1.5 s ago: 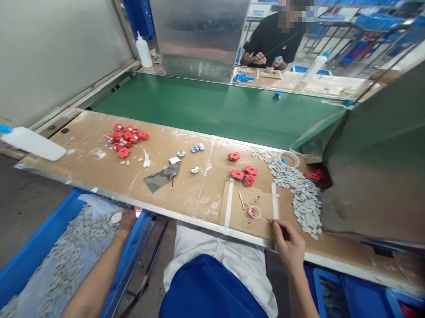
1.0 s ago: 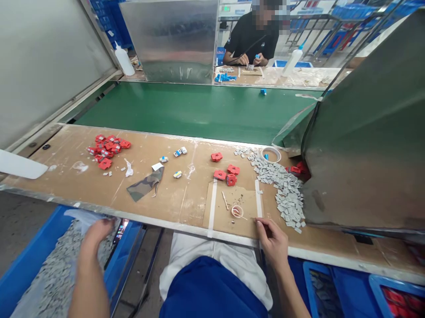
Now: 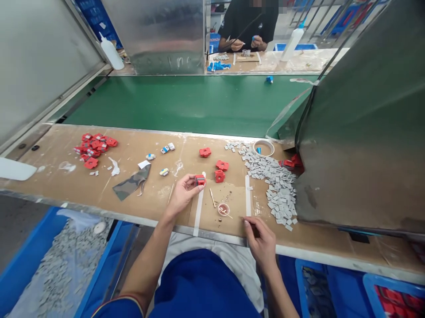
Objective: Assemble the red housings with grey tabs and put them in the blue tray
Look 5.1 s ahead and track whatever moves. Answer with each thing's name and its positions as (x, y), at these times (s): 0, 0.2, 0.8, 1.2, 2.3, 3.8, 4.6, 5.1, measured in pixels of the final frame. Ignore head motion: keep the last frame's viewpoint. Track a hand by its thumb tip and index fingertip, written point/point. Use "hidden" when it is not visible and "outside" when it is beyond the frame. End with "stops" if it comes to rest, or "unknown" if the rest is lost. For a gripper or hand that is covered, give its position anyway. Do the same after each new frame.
red plastic housing: (199, 181) (200, 192) (201, 209) (205, 213) (210, 222) stops
thin applicator stick: (238, 216) (239, 217) (235, 217) (229, 211) (234, 210) (220, 221) (227, 213) (227, 213)
left hand: (205, 186)/(202, 179) (207, 199)/(203, 181) (205, 216)/(209, 206) (207, 218)/(208, 204) (214, 228)/(211, 220) stops
right hand: (246, 222)/(242, 222) (246, 222)/(243, 222) (243, 223)/(240, 218) (232, 216)/(227, 213) (242, 213)/(241, 216) (223, 222)/(222, 226) (250, 197)/(247, 191) (259, 176)/(254, 177)

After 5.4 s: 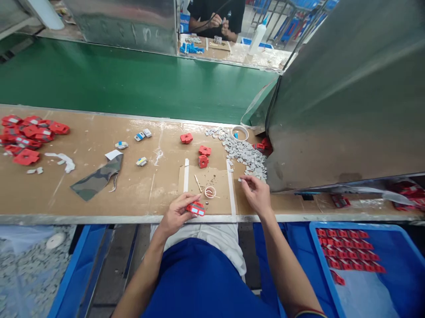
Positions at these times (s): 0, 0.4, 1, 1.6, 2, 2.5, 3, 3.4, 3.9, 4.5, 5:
red plastic housing: (196, 209) (197, 213) (196, 216) (195, 217) (196, 216) (200, 218) (196, 219) (201, 216) (217, 219) (256, 217) (272, 221)
small grey tab: (240, 180) (214, 209) (203, 211) (203, 215) (202, 215) (204, 217) (202, 221) (203, 216) (214, 218) (238, 218) (248, 218)
left hand: (199, 214)/(201, 197) (198, 220)/(200, 204) (199, 220)/(201, 209) (200, 220)/(202, 211) (199, 220)/(202, 212) (202, 221)/(205, 213) (201, 224)/(207, 220) (200, 221)/(204, 215) (203, 225)/(208, 220) (226, 221)/(232, 219) (243, 226)/(250, 209)
right hand: (242, 179)/(240, 180) (214, 209)/(212, 208) (204, 211)/(203, 215) (205, 214)/(207, 219) (204, 214)/(205, 222) (205, 216)/(206, 224) (202, 217)/(207, 227) (206, 220)/(204, 212) (209, 226)/(208, 205) (236, 223)/(232, 211) (258, 222)/(257, 222)

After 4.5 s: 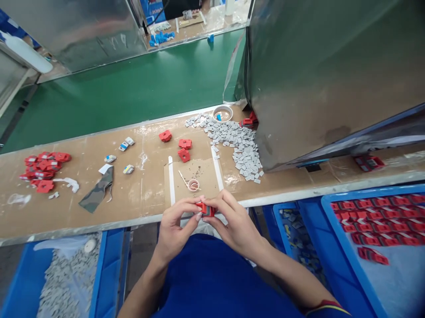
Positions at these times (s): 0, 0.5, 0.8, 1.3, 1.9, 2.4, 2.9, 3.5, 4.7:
red plastic housing: (207, 209) (221, 210) (212, 216) (357, 186) (369, 163) (364, 163) stops
red plastic housing: (184, 155) (184, 155) (184, 155) (184, 155) (184, 155) (176, 159) (152, 196) (175, 203) (181, 204)
thin applicator stick: (197, 187) (197, 187) (197, 187) (197, 187) (197, 187) (197, 187) (195, 188) (197, 183) (186, 199)
small grey tab: (209, 210) (220, 209) (212, 215) hidden hidden hidden hidden hidden hidden
left hand: (199, 214)/(203, 212) (220, 216)/(223, 199) (207, 223)/(212, 211) unknown
right hand: (205, 216)/(200, 205) (230, 212)/(228, 211) (216, 219)/(217, 224) (362, 192)/(352, 195) (354, 171)/(348, 172) (250, 191)/(249, 194) (197, 193)/(192, 189) (197, 183)/(193, 185) (186, 200)/(186, 202)

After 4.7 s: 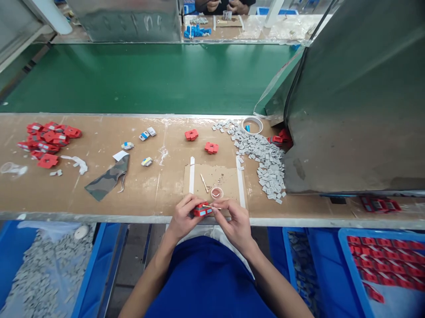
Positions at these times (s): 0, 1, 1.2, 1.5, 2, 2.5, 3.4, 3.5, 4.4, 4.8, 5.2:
red plastic housing: (203, 210) (200, 208) (198, 206) (197, 207) (197, 207) (197, 210) (199, 217) (199, 218) (201, 220) (202, 219) (202, 223)
thin applicator stick: (212, 207) (222, 194) stops
small grey tab: hidden hidden hidden hidden (246, 159) (248, 162) (216, 216) (209, 215) (207, 217) stops
left hand: (207, 212)/(208, 204) (205, 212)/(204, 202) (204, 211)/(202, 201) (203, 211)/(201, 201) (203, 210)/(202, 202) (202, 215)/(202, 196) (201, 220)/(205, 206) (201, 221)/(205, 209) (205, 222)/(209, 213) (205, 222)/(207, 211) (206, 225)/(208, 216)
right hand: (214, 208)/(215, 211) (231, 191)/(229, 182) (249, 165)/(246, 161) (251, 159)/(248, 155) (248, 159)/(249, 160) (250, 162)/(248, 164) (221, 214)/(221, 221) (211, 214)/(211, 221) (210, 214)/(212, 225) (209, 217)/(208, 225) (206, 219)/(207, 224)

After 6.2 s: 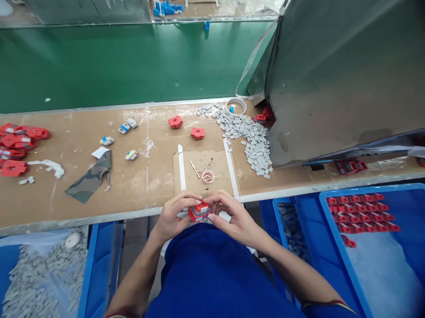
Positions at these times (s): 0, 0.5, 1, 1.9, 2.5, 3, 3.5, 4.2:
red plastic housing: (199, 210) (210, 205) (212, 205) (208, 205) (212, 204) (350, 184) (355, 175) (362, 165)
small grey tab: (202, 207) (211, 202) (213, 205) (208, 205) (211, 204) hidden hidden hidden
small white, yellow and blue part: (131, 155) (131, 155) (131, 155) (131, 155) (131, 155) hidden hidden (148, 147)
left hand: (200, 217)/(202, 207) (205, 214)/(210, 202) (203, 208)/(206, 207) (209, 211)/(216, 196) (212, 210)/(219, 198) unknown
right hand: (207, 215)/(202, 208) (212, 211)/(205, 196) (208, 212)/(206, 198) (215, 206)/(211, 206) (217, 204)/(216, 207) (343, 185)/(334, 190) unknown

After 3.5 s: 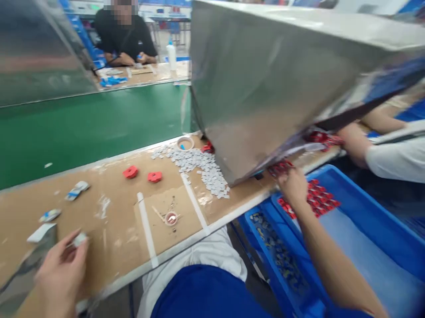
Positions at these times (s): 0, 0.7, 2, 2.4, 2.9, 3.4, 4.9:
red plastic housing: (279, 181) (283, 170) stops
red plastic housing: (131, 172) (131, 172) (146, 249) (153, 244) (162, 244) (165, 244) (155, 249)
thin applicator stick: (175, 217) (175, 217) (173, 219) (178, 215) (165, 236) (164, 238) (173, 219)
small white, yellow and blue part: hidden (106, 205) (74, 230) stops

